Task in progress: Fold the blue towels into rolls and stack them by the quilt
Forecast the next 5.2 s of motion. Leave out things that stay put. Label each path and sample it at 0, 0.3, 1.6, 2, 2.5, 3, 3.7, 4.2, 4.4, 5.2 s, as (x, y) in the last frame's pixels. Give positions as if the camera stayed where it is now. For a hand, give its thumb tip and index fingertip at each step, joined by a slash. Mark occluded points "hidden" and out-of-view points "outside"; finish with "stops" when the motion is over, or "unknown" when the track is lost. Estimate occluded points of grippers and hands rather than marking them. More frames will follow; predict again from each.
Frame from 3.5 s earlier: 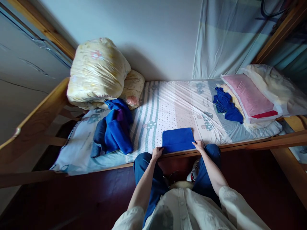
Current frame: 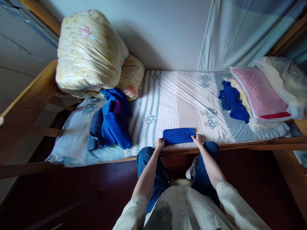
blue towel: (179, 136) (179, 136) (180, 139) (180, 140) (180, 138) (178, 137) (179, 137) (180, 135) (181, 133) (150, 124)
left hand: (165, 138)/(164, 139) (165, 139)/(163, 138) (166, 148)/(171, 140) (165, 150)/(170, 142) (164, 141)/(166, 137) (165, 136)/(164, 135) (164, 137)/(162, 136) (167, 136)/(165, 135) (167, 134)/(167, 131) (145, 135)/(137, 127)
right hand: (191, 135)/(194, 136) (192, 136)/(194, 136) (192, 144)/(188, 139) (193, 145)/(188, 141) (192, 139)/(192, 135) (191, 135)/(194, 135) (191, 135)/(194, 134) (194, 137)/(195, 134) (191, 136)/(192, 130) (131, 130)/(137, 126)

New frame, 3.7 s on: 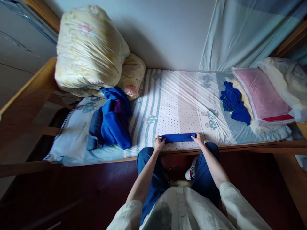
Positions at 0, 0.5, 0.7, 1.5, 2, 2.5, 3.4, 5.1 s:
blue towel: (179, 137) (180, 136) (181, 133) (150, 125) (133, 109) (135, 114) stops
left hand: (164, 138)/(162, 136) (167, 136)/(165, 135) (167, 135)/(167, 132) (145, 136)/(138, 128) (134, 121)/(129, 119) (136, 123)/(132, 120) (161, 148)/(163, 144) (182, 140)/(182, 133)
right hand: (192, 136)/(194, 135) (194, 138)/(196, 135) (191, 137)/(193, 131) (131, 130)/(137, 127) (106, 115)/(115, 112) (113, 118)/(120, 114) (198, 144)/(199, 142) unknown

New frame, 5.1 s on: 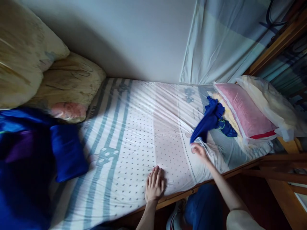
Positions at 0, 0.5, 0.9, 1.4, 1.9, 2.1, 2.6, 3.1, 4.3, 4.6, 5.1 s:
blue towel: hidden (138, 180) outside outside hidden hidden hidden hidden hidden hidden hidden

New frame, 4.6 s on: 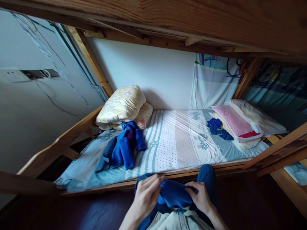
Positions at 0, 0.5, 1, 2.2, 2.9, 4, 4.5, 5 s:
blue towel: (174, 194) (149, 195) (149, 178) (176, 177) (180, 159) (178, 144) (179, 149) (178, 149)
left hand: (158, 182)/(167, 178) (114, 166)/(120, 167) (89, 150)/(95, 157) (112, 168)/(112, 168) (139, 148)/(135, 148) (147, 155)/(148, 157) (145, 166)/(146, 169) (161, 158)/(161, 162)

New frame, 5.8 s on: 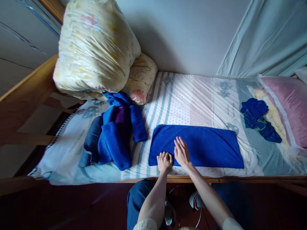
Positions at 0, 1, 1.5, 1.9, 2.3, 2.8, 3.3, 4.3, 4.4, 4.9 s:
left hand: (170, 154)/(170, 158) (169, 155)/(169, 159) (169, 154)/(169, 159) (169, 154)/(170, 158) (169, 154)/(170, 158) (169, 155)/(170, 159) (191, 152)/(192, 142) (158, 127)/(159, 124) (161, 125)/(162, 123) (162, 124)/(161, 121)
right hand: (178, 147)/(175, 139) (212, 148)/(213, 139) (227, 149)/(230, 140) (228, 145)/(232, 139) (188, 151)/(192, 142) stops

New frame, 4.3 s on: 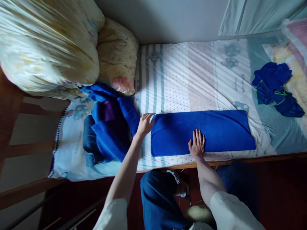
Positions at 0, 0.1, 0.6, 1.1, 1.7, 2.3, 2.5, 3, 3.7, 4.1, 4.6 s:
left hand: (154, 118)/(156, 114) (158, 114)/(159, 111) (158, 113)/(157, 110) (176, 130)/(174, 121) (184, 135)/(184, 126) stops
right hand: (192, 140)/(193, 130) (191, 140)/(193, 130) (191, 140)/(193, 130) (191, 140)/(193, 130) (199, 137)/(197, 131) unknown

